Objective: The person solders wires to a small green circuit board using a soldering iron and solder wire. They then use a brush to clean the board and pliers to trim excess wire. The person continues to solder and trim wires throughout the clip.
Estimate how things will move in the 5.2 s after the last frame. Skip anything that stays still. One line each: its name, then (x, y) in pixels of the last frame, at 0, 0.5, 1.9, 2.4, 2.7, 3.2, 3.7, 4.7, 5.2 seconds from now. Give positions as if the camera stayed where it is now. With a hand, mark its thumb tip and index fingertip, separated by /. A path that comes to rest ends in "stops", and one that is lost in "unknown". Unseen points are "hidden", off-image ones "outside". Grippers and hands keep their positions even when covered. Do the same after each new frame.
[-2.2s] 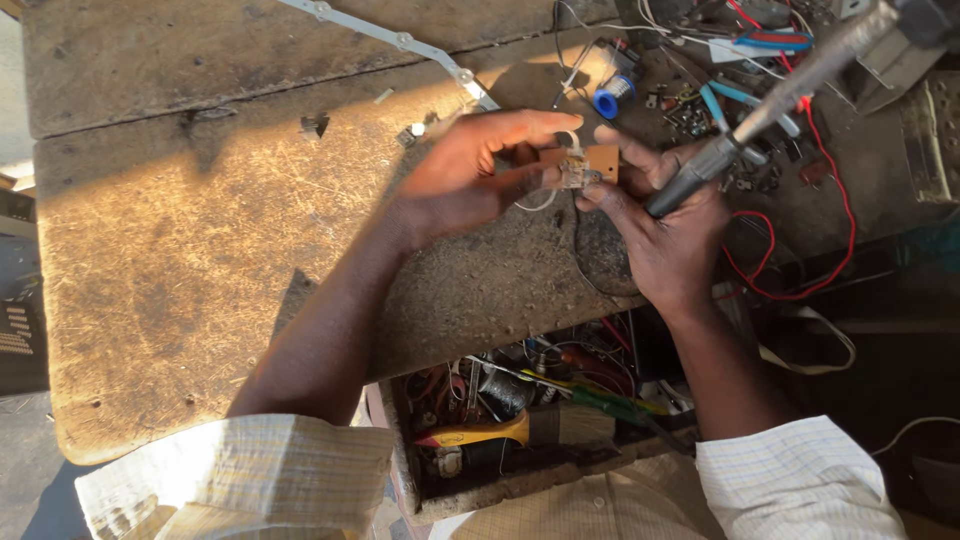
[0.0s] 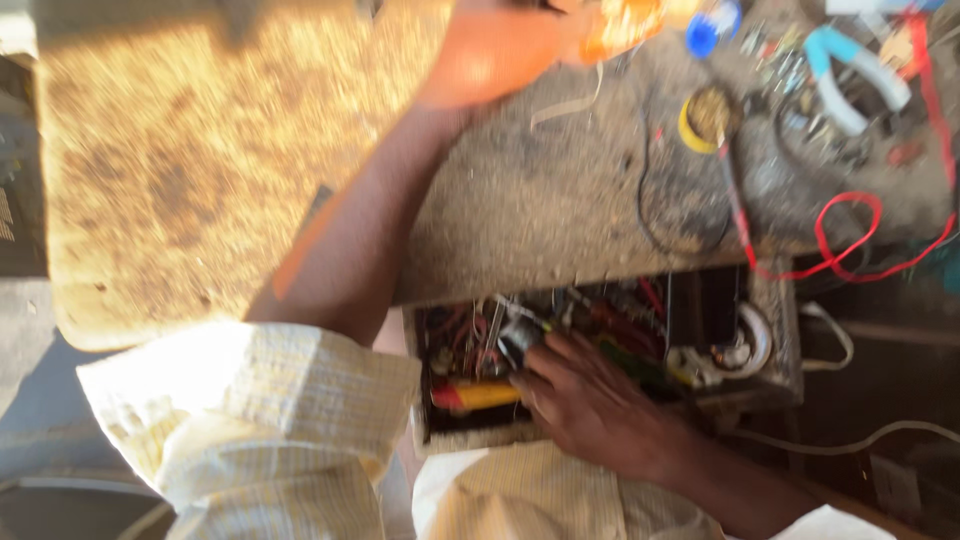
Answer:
small green and orange circuit board with wires: (618, 24) (624, 29) (612, 34) (634, 33) (631, 39) (629, 61) (634, 68) (649, 92) (665, 51)
paintbrush with yellow and red handle: (513, 393) (813, 207) (780, 128) (758, 189) (761, 177) (843, 193) (865, 154) (535, 375) (535, 375)
left hand: (622, 11)/outside (604, 23)/outside (601, 35)/(609, 13) (605, 42)/(612, 17) (601, 43)/(607, 20) (609, 52)/(611, 22) (602, 53)/(613, 23) (626, 70)/(624, 66) (624, 31)/outside
right hand: (533, 402)/(517, 373) (800, 220)/(850, 202) (772, 149)/(827, 145) (751, 183)/(812, 177) (767, 181)/(830, 176) (807, 200)/(878, 202) (822, 188)/(880, 192) (551, 345)/(569, 297) (687, 75)/(714, 32)

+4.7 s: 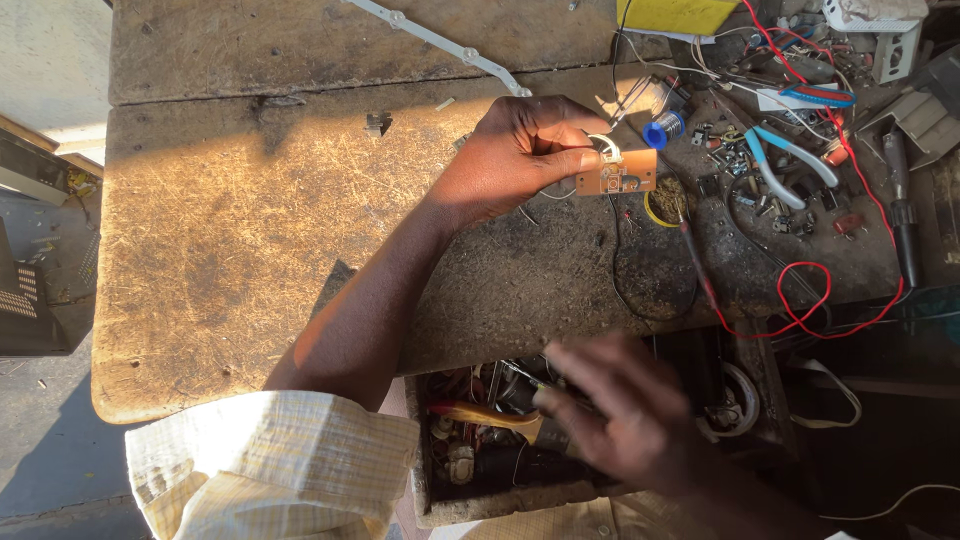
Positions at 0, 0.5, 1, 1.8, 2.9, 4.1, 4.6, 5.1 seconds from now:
small green and orange circuit board with wires: (617, 174) (625, 142) (623, 139) (614, 152) (617, 163) (602, 150) stops
left hand: (595, 157)/(594, 154) (589, 129)/(593, 81) (601, 153)/(590, 113) (593, 165)/(596, 139) (598, 177)/(602, 131) (596, 159)/(613, 134) (590, 155)/(602, 136) (589, 161)/(597, 137)
right hand: (543, 398)/(557, 352) (646, 160)/(663, 127) (635, 164)/(657, 147) (629, 175)/(650, 172) (638, 172)/(639, 139) (596, 192)/(619, 140) (589, 201)/(622, 138) (591, 196)/(617, 146)

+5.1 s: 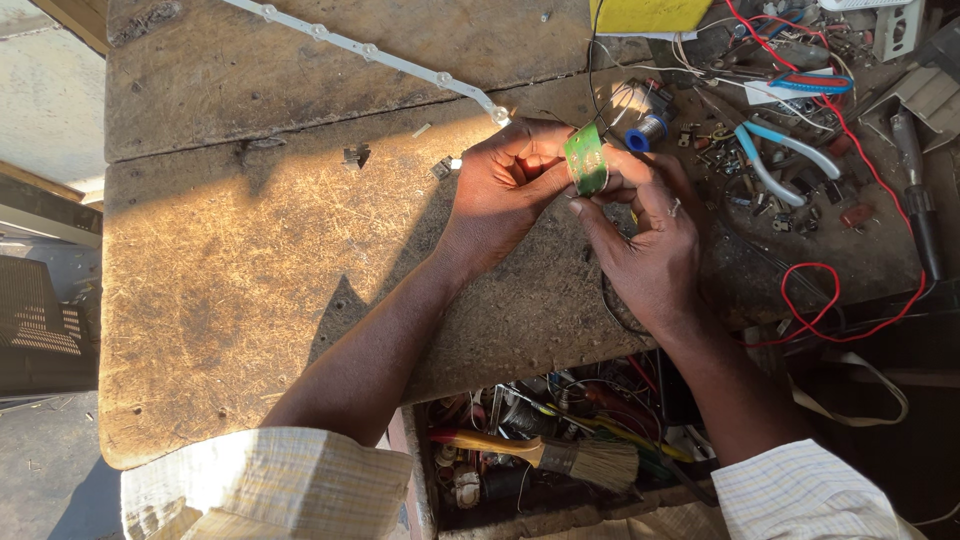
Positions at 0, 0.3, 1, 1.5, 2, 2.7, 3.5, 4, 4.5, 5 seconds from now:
small green and orange circuit board with wires: (586, 159) (585, 158) (589, 158) (586, 162) (562, 154) (586, 172) (592, 175) stops
soldering iron with black handle: (917, 193) (917, 193) (917, 193) (917, 193) (917, 193) (918, 199) outside (749, 255) (739, 253) (735, 256)
left hand: (574, 169)/(581, 144) (573, 166)/(577, 146) (572, 166)/(577, 141) (572, 169)/(580, 145) (560, 160)/(568, 145) (578, 175)/(594, 158) (582, 173)/(600, 167) stops
right hand: (581, 204)/(600, 151) (577, 206)/(598, 154) (578, 203)/(602, 151) (575, 208)/(603, 152) (694, 164)/(736, 122) (936, 274)/outside outside (796, 280)/(819, 271) (779, 278)/(798, 261) (778, 281)/(794, 268)

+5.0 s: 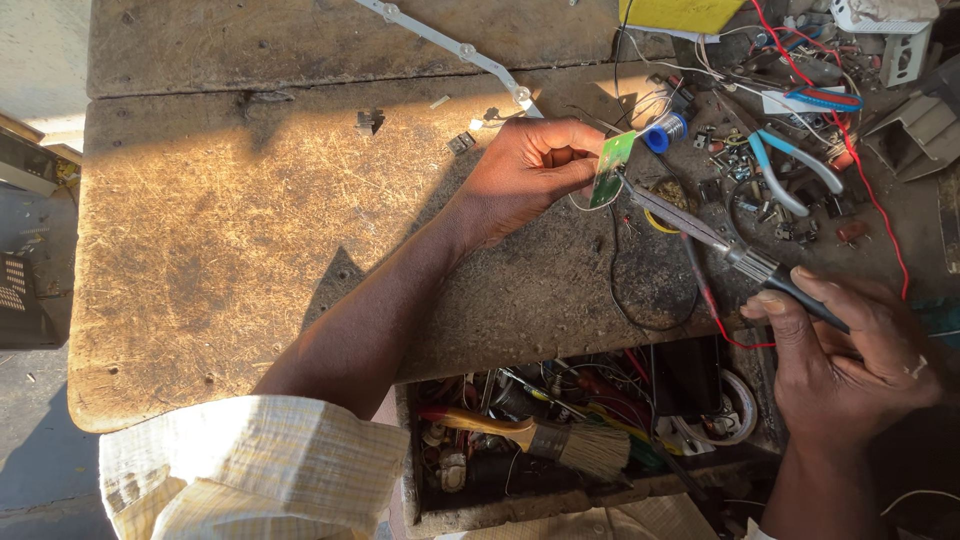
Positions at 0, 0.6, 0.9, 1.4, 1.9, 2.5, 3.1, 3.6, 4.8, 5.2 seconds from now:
small green and orange circuit board with wires: (612, 168) (604, 150) (605, 153) (610, 152) (614, 149) (616, 150) (614, 151) (610, 150) stops
soldering iron with black handle: (742, 260) (894, 254) (918, 270) (895, 267) (884, 268) (740, 265) (717, 266) (705, 266) (678, 270) (686, 267)
left hand: (598, 163)/(617, 158) (594, 155)/(609, 132) (593, 158)/(609, 131) (600, 154)/(615, 137) stops
right hand: (784, 287)/(801, 276) (914, 309)/(919, 302) (927, 335)/(909, 332) (911, 331)/(891, 332) (900, 323)/(889, 320) (780, 302)/(800, 292) (736, 308)/(766, 297) (722, 305)/(745, 294) (684, 317)/(713, 297) (694, 311)/(724, 292)

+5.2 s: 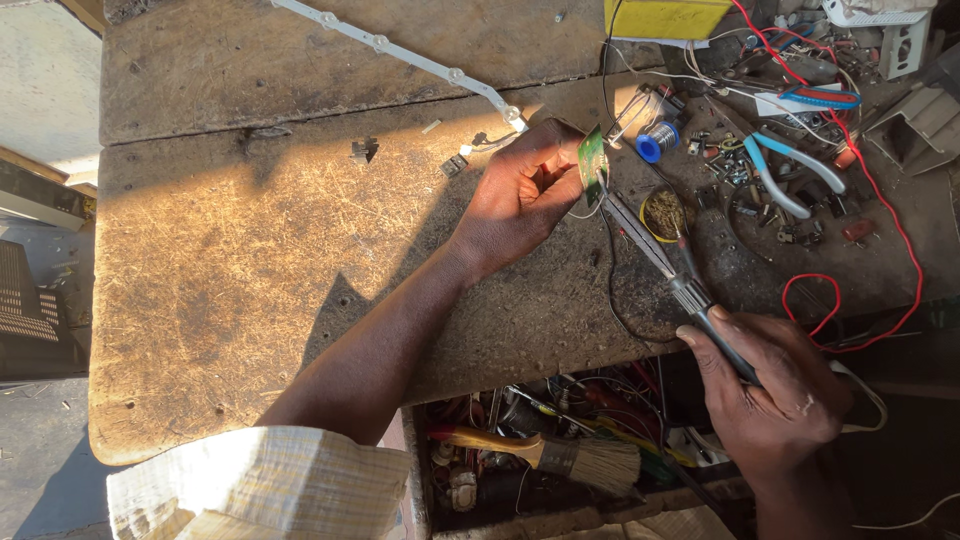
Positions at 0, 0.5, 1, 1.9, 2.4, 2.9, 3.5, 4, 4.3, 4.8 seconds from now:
soldering iron with black handle: (681, 285) (686, 283) (689, 284) (715, 276) (716, 278) (725, 272) (724, 276) (721, 272) (713, 276) (711, 277)
right hand: (692, 330)/(720, 310) (699, 329)/(727, 311) (705, 331)/(732, 312) (750, 317)/(770, 300) (753, 312)/(770, 298) (767, 306)/(769, 297) (765, 309)/(781, 294) (757, 310)/(776, 296) (740, 315)/(764, 302) (727, 319)/(753, 309)

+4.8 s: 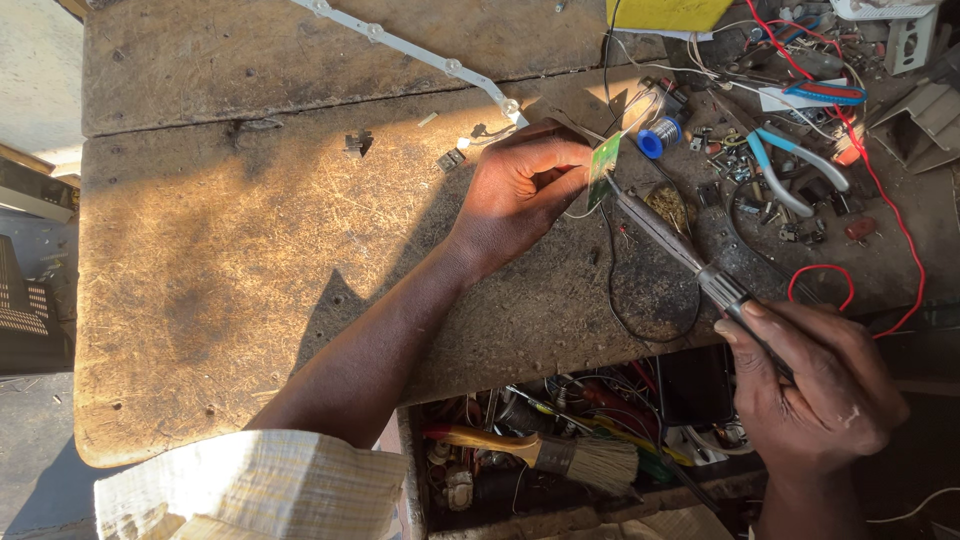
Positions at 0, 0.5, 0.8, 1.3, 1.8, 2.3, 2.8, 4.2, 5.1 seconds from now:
small green and orange circuit board with wires: (603, 166) (598, 166) (596, 165) (591, 158) (590, 155) (587, 155) (597, 169) (613, 165) (609, 158)
soldering iron with black handle: (711, 279) (701, 277) (696, 278) (697, 274) (696, 271) (696, 274) (728, 260) (744, 246) (742, 250)
left hand: (593, 174)/(603, 163) (593, 172)/(604, 156) (591, 170)/(604, 153) (576, 175)/(595, 162) (581, 171)/(574, 171) (576, 169)/(567, 170) (592, 172)/(595, 168) (598, 179)/(627, 155) (598, 197)/(621, 152)
right hand: (728, 322)/(755, 313) (716, 321)/(740, 305) (711, 319)/(737, 302) (711, 319)/(736, 301) (709, 318)/(736, 303) (709, 321)/(737, 304) (768, 292)/(788, 274) (790, 263)/(783, 259) (775, 276)/(780, 268)

